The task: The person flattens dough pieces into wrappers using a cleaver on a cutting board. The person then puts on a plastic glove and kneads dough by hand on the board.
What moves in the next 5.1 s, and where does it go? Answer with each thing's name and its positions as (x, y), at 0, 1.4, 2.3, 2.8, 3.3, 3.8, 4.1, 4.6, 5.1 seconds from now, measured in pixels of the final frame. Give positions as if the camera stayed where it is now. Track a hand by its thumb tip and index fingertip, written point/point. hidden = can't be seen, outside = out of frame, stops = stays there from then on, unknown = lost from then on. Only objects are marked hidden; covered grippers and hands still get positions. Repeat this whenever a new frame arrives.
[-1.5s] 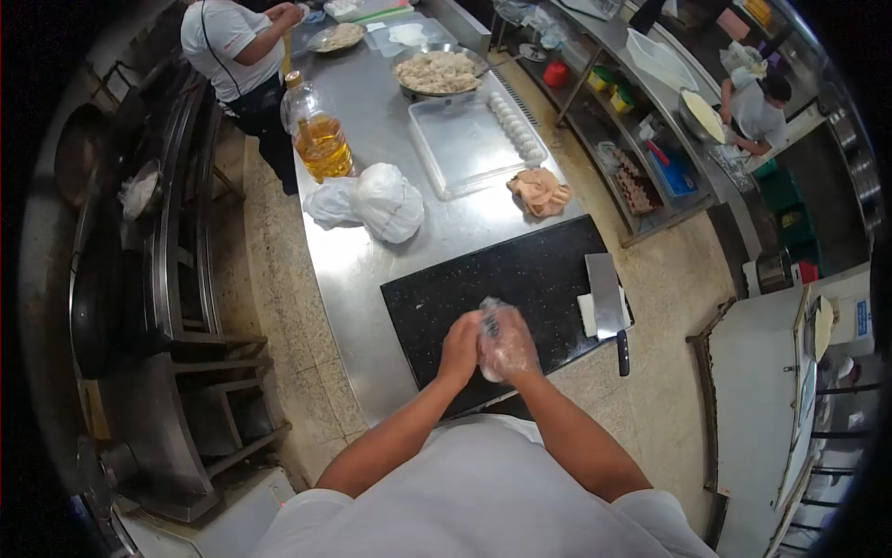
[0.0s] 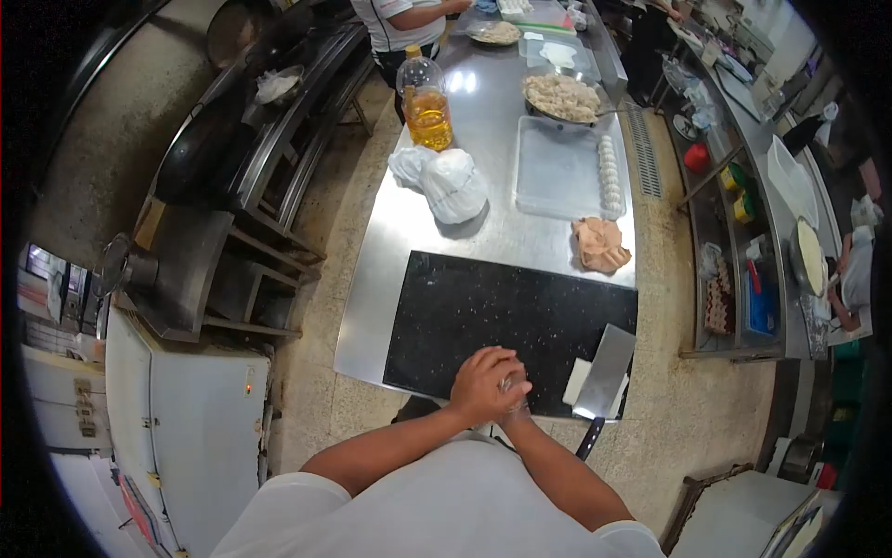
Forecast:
white dough lump: hidden hidden (471, 370) (466, 344) (488, 353) (476, 339) (468, 330) (487, 338) (462, 330)
left hand: (524, 387)/(521, 368) (481, 366)/(490, 346) (514, 375)/(511, 357) (485, 345)/(501, 324) (509, 348)/(521, 306) (451, 360)/(479, 326) (479, 332)/(506, 286) (490, 337)/(493, 313) (507, 327)/(513, 303)
right hand: (501, 374)/(495, 355) (451, 344)/(461, 328) (515, 359)/(520, 349) (477, 325)/(489, 302) (513, 309)/(530, 307) (460, 315)/(481, 316) (484, 288)/(503, 284) (489, 289)/(497, 297) (493, 309)/(505, 293)

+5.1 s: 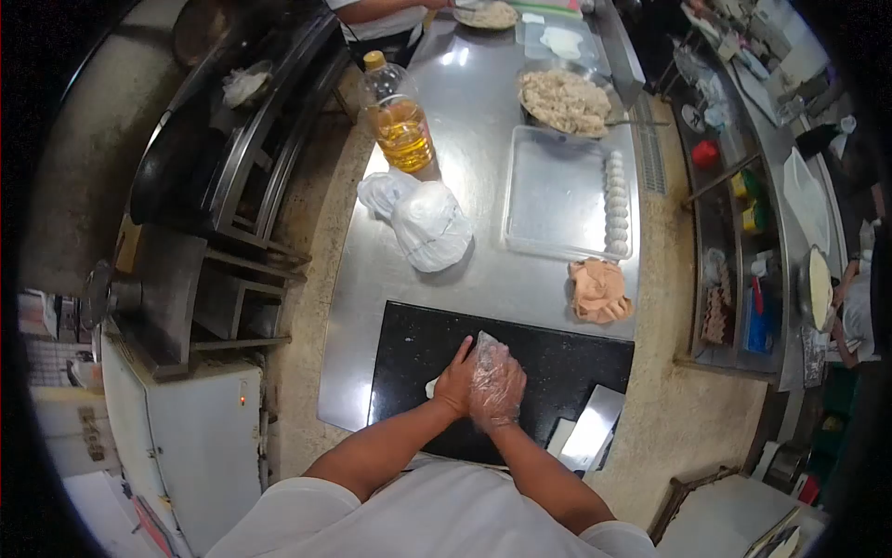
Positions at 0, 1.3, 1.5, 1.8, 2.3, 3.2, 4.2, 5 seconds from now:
white dough lump: (443, 389) (431, 412) (442, 402) (447, 406) (428, 398) (446, 426) (470, 410) (461, 386)
left hand: (490, 383)/(498, 357) (433, 394)/(447, 357) (443, 382)/(453, 339) (443, 396)/(448, 368) (474, 402)/(476, 374) (439, 423)/(442, 408) (464, 412)/(468, 382) (493, 375)/(494, 360)
right hand: (475, 370)/(490, 349) (430, 354)/(450, 342) (434, 338)/(450, 327) (439, 352)/(444, 348) (446, 378)/(458, 354) (456, 381)/(460, 383) (459, 360)/(468, 351) (482, 347)/(500, 327)

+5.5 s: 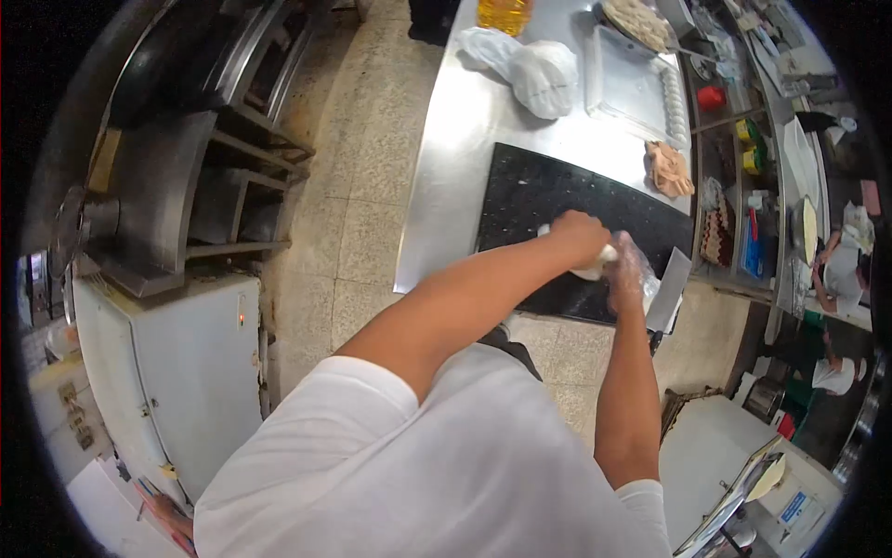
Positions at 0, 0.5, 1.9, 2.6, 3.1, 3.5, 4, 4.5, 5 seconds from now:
white dough lump: (591, 262) hidden (583, 237) (590, 263) (570, 260) (590, 250) (586, 269) (582, 286) (588, 268)
left hand: (588, 261)/(591, 241) (541, 259)/(558, 208) (597, 228)/(596, 189) (589, 275)/(602, 242) (572, 250)/(592, 215) (584, 239)/(599, 206) (598, 285)/(608, 249) (601, 272)/(612, 245) (607, 222)/(597, 218)
right hand: (623, 238)/(607, 240) (544, 223)/(554, 222) (597, 185)/(595, 183) (631, 208)/(615, 216) (580, 212)/(590, 206) (589, 196)/(585, 197) (589, 253)/(600, 228) (589, 239)/(594, 230) (632, 266)/(629, 256)

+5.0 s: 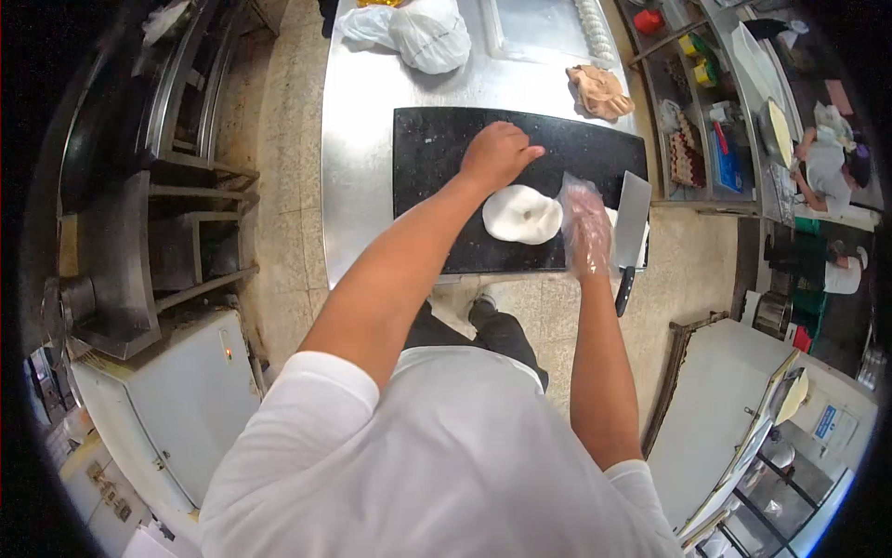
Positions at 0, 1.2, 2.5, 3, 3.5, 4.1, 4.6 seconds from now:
white dough lump: (523, 215) (503, 207) (506, 210) (496, 223) (488, 191) (527, 224) (504, 210)
left hand: (533, 160)/(523, 159) (551, 206)/(557, 183) (497, 207)/(504, 140) (533, 232)/(533, 205) (521, 180)/(518, 156) (510, 223)/(524, 210) (509, 212)/(521, 154)
right hand: (571, 201)/(568, 191) (526, 175)/(534, 155) (498, 141)/(504, 134) (540, 210)/(539, 187) (512, 154)/(519, 129) (538, 160)/(533, 178) (507, 154)/(517, 140)

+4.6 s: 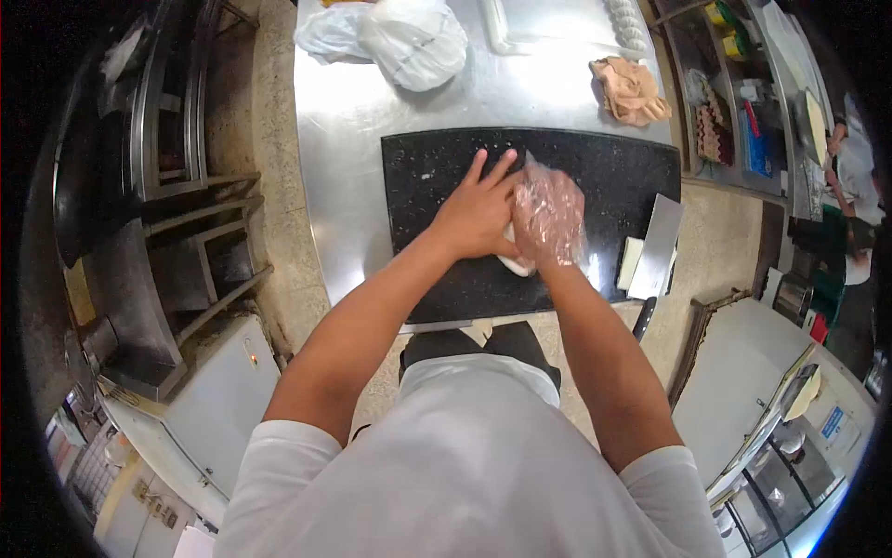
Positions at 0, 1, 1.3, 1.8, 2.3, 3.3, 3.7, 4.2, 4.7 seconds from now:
white dough lump: (517, 255) (499, 237) (512, 218) (561, 237) (515, 264) (513, 249) (528, 219) (542, 290) (518, 255)
left hand: (522, 257)/(536, 186) (542, 236)/(535, 207) (546, 198)/(544, 162) (540, 247)/(554, 207) (513, 247)/(522, 182) (561, 250)/(559, 217) (558, 182)/(551, 145) (543, 285)/(558, 261) (523, 254)/(536, 187)
right hand: (520, 189)/(531, 167) (543, 208)/(545, 188) (541, 153)/(545, 141) (583, 197)/(568, 195) (514, 182)/(522, 166) (557, 225)/(565, 202) (557, 142)/(563, 130) (556, 207)/(542, 216) (518, 190)/(530, 170)

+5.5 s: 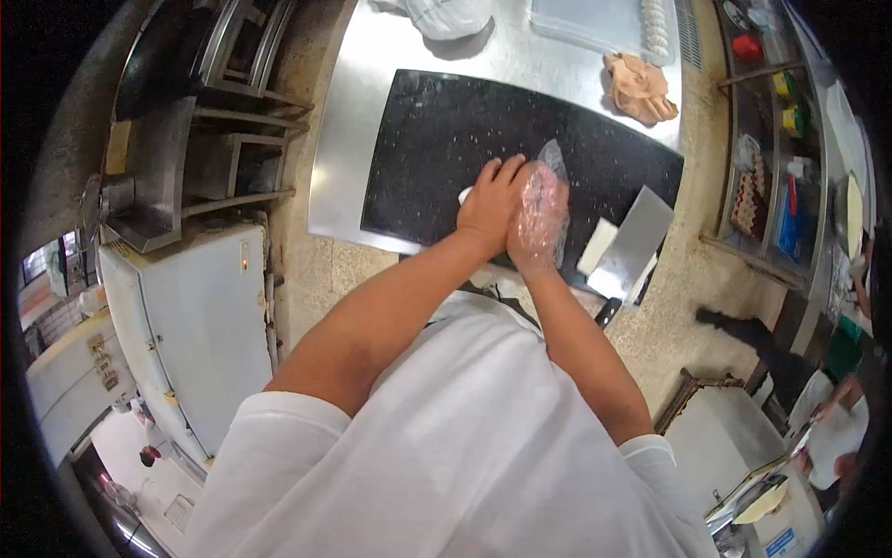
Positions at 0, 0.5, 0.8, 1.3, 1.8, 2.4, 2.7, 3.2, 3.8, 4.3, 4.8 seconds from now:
white dough lump: (472, 199) (512, 161) (518, 175) (480, 225) (493, 189) (469, 203) (473, 170) (527, 187) (467, 198) (495, 212) (467, 188)
left hand: (523, 204)/(531, 176) (544, 130)/(546, 89) (542, 153)/(553, 112) (477, 235)/(509, 203) (492, 182)/(522, 111) (511, 224)/(520, 192) (530, 172)/(544, 139) (521, 179)/(543, 143) (460, 214)/(497, 170) (492, 219)/(514, 176) (510, 209)/(513, 182)
right hand: (522, 189)/(535, 170) (536, 98)/(547, 84) (547, 119)/(562, 120) (490, 179)/(512, 177) (502, 114)/(518, 111) (501, 207)/(522, 184) (511, 146)/(538, 121) (556, 134)/(559, 146) (486, 162)/(506, 158) (500, 148)/(505, 148) (501, 184)/(522, 165)

